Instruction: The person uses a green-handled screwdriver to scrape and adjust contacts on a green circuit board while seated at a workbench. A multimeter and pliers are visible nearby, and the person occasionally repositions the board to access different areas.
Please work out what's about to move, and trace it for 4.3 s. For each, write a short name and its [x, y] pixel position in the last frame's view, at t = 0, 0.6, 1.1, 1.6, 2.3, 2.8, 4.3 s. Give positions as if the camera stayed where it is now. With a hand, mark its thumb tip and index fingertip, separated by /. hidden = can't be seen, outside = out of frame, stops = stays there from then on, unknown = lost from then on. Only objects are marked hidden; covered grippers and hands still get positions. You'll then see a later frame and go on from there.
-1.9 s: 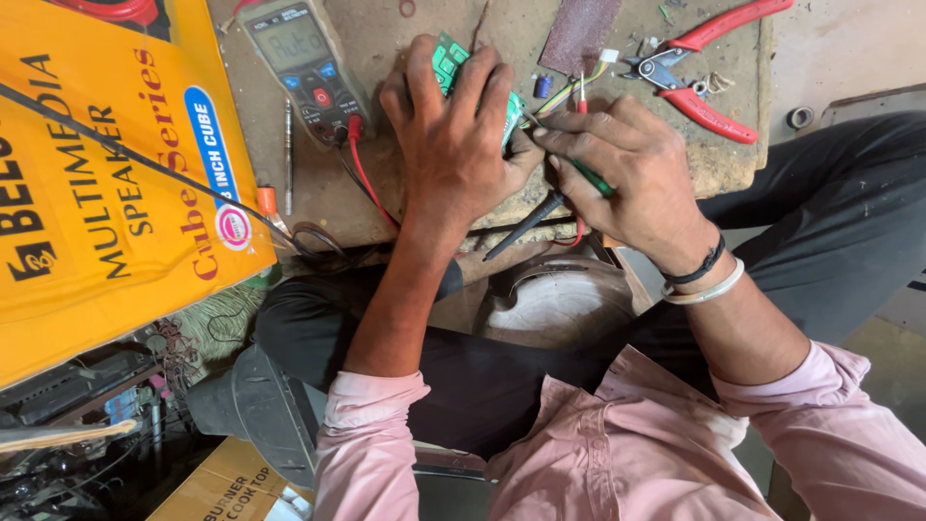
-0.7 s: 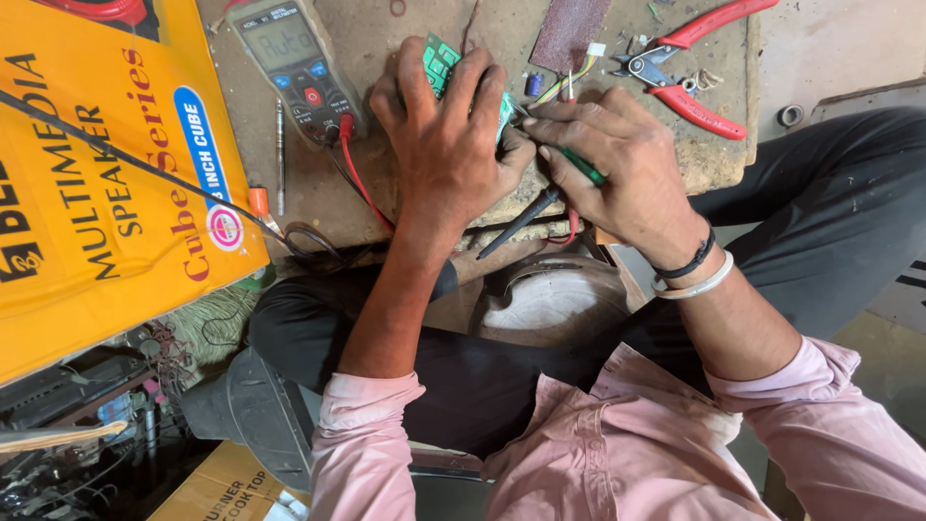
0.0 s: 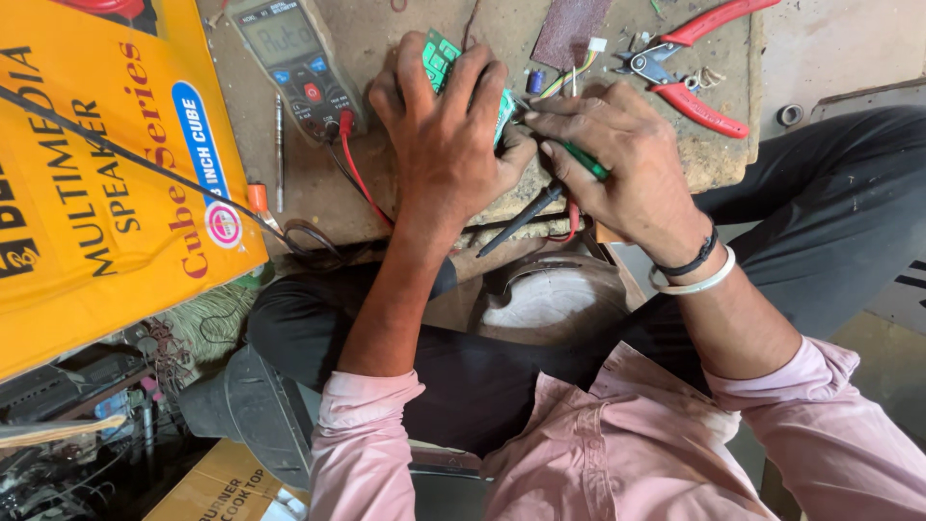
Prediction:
green circuit board: [467, 85] [468, 86] [469, 85] [469, 87] [485, 96] stops
green-handled screwdriver: [577, 155] [582, 153] [581, 154] [585, 158] [579, 153] [603, 149] [595, 162]
right hand: [552, 153]/[536, 122] [552, 153]/[536, 124] [550, 152]/[536, 119] [556, 159]/[543, 128] [555, 153]/[536, 117] [572, 142]/[568, 116] [570, 153]/[565, 122]

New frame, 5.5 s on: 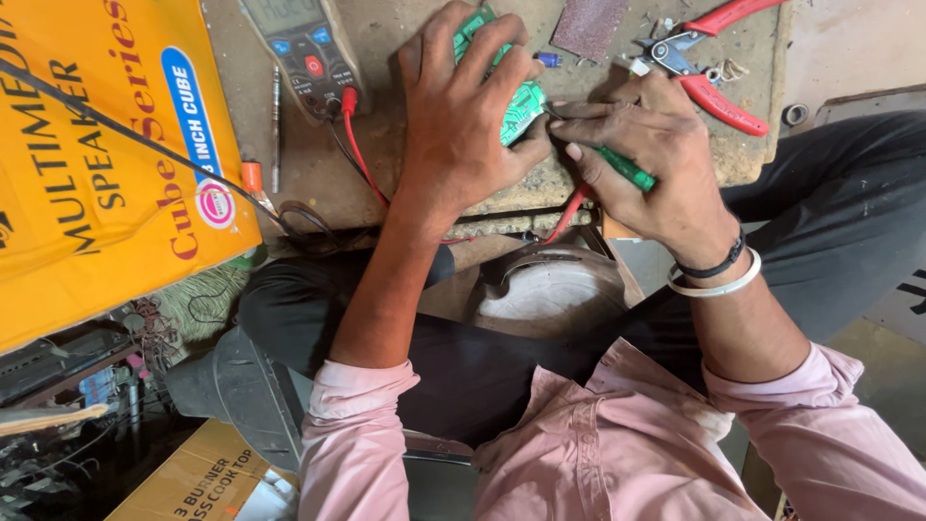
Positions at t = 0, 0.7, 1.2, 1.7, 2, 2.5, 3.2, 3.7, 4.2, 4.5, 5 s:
green-handled screwdriver: [615, 161] [616, 155] [606, 153] [609, 167] [608, 162] [605, 158] [622, 159] [636, 143] [622, 154] [625, 166] [618, 163]
left hand: [535, 118]/[525, 73] [534, 121]/[529, 63] [530, 127]/[533, 63] [540, 120]/[528, 60] [540, 121]/[531, 59] [535, 129]/[531, 66] [539, 124]/[537, 49] [531, 124]/[539, 34] [541, 124]/[539, 40] [539, 126]/[537, 48] [539, 128]/[532, 58]
right hand: [578, 158]/[560, 129] [574, 146]/[565, 124] [573, 148]/[561, 120] [572, 156]/[558, 132] [572, 152]/[560, 130] [566, 146]/[556, 121] [603, 144]/[558, 111] [706, 126]/[623, 81] [600, 148]/[597, 121] [595, 162]/[586, 138] [583, 148]/[584, 128]

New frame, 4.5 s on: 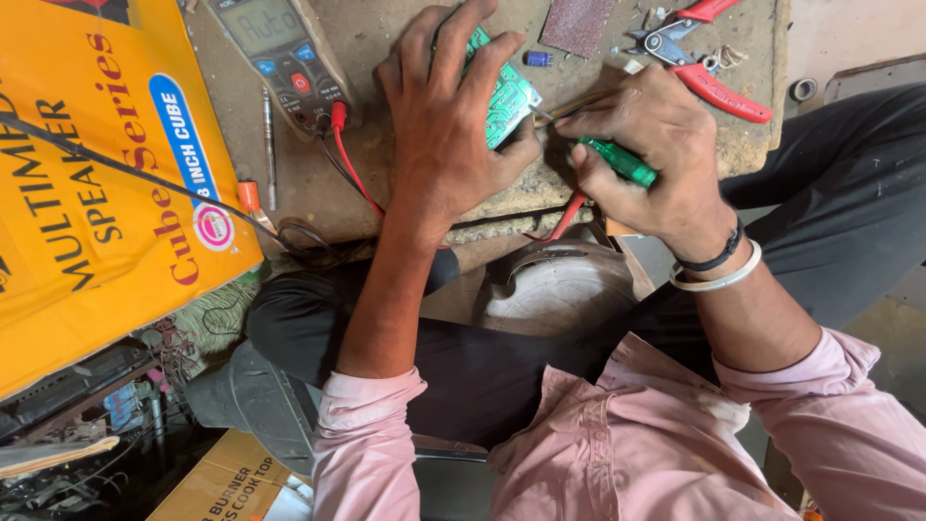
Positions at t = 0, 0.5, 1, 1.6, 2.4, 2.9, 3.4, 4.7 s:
green-handled screwdriver: [612, 156] [604, 154] [634, 156] [628, 161] [629, 163] [612, 156] [596, 148] [592, 126]
left hand: [524, 120]/[514, 42] [525, 122]/[510, 52] [549, 113]/[536, 42] [543, 119]/[538, 56] [540, 123]/[526, 56] [540, 125]/[520, 65] [534, 125]/[510, 48] [531, 123]/[500, 48]
right hand: [582, 155]/[571, 130] [568, 141]/[567, 120] [593, 153]/[599, 124] [600, 165]/[612, 138] [604, 166]/[597, 121] [594, 154]/[589, 96] [569, 138]/[565, 121] [566, 124]/[561, 100]

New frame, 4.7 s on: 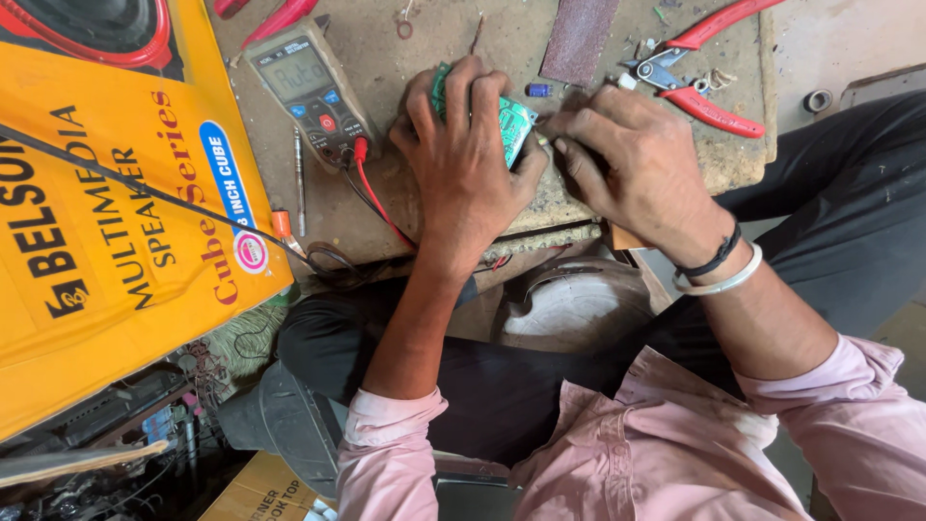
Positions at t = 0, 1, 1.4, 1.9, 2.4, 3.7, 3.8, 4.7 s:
right hand: [563, 149]/[556, 128] [563, 152]/[540, 128] [562, 145]/[539, 121] [562, 150]/[539, 124] [560, 141]/[543, 116] [564, 155]/[539, 133] [564, 153]/[539, 127] [566, 150]/[541, 124]

